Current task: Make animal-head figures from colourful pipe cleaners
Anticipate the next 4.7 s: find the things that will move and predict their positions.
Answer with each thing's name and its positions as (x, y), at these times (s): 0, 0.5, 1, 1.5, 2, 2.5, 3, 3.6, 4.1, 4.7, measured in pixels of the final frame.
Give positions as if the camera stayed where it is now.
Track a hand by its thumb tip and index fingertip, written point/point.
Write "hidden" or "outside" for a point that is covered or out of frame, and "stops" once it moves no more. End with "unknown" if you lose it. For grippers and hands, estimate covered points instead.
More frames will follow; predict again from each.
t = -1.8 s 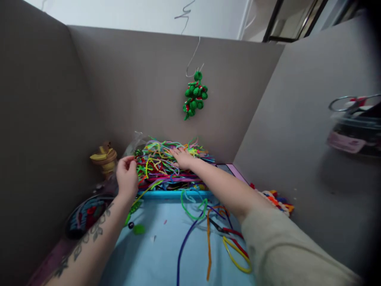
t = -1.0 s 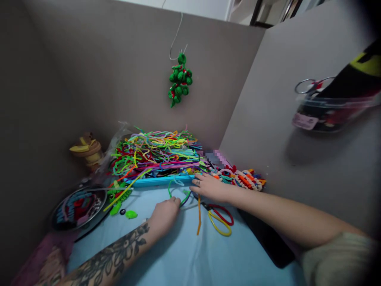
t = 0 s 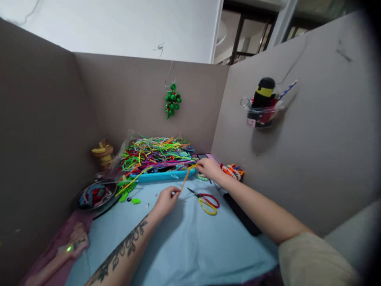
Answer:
purple pipe cleaner: (194, 165) (181, 199) (212, 177) (182, 200) (168, 203) (163, 202) (214, 187) (164, 205) (162, 204) (166, 215)
orange pipe cleaner: (187, 175) (151, 217) (133, 204) hidden hidden hidden hidden hidden hidden hidden
left hand: (178, 193)/(181, 192) (171, 193)/(170, 186) (145, 188)/(142, 185) (172, 176)/(171, 172) (155, 194)/(156, 192) (153, 194)/(154, 192) (132, 189)/(126, 185) (160, 197)/(161, 195) (147, 192)/(148, 192) (152, 194)/(152, 189)
right hand: (198, 166)/(197, 167) (180, 194)/(174, 192) (198, 185)/(195, 179) (179, 201)/(176, 199) (179, 202)/(176, 197) (187, 191)/(188, 190) (213, 178)/(214, 180) (183, 206)/(181, 203) (187, 199)/(184, 197) (184, 200)/(180, 197)

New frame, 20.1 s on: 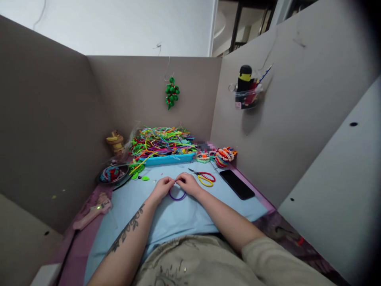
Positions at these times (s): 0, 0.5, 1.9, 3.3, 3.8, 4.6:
purple pipe cleaner: (177, 199) (177, 200) (177, 192) stops
right hand: (178, 181)/(177, 183) (178, 181)/(177, 183) (181, 176)/(179, 174) (179, 177)/(177, 177) (177, 185)/(176, 180) (178, 181)/(172, 178)

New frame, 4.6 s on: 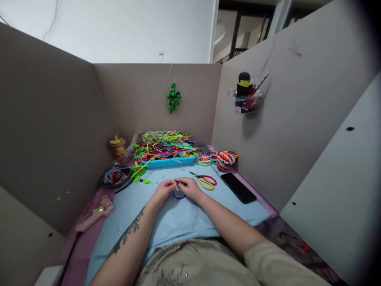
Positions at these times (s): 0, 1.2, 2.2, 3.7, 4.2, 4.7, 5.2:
right hand: (180, 184)/(174, 181) (178, 183)/(177, 177) (181, 181)/(179, 187) (179, 181)/(178, 180) stops

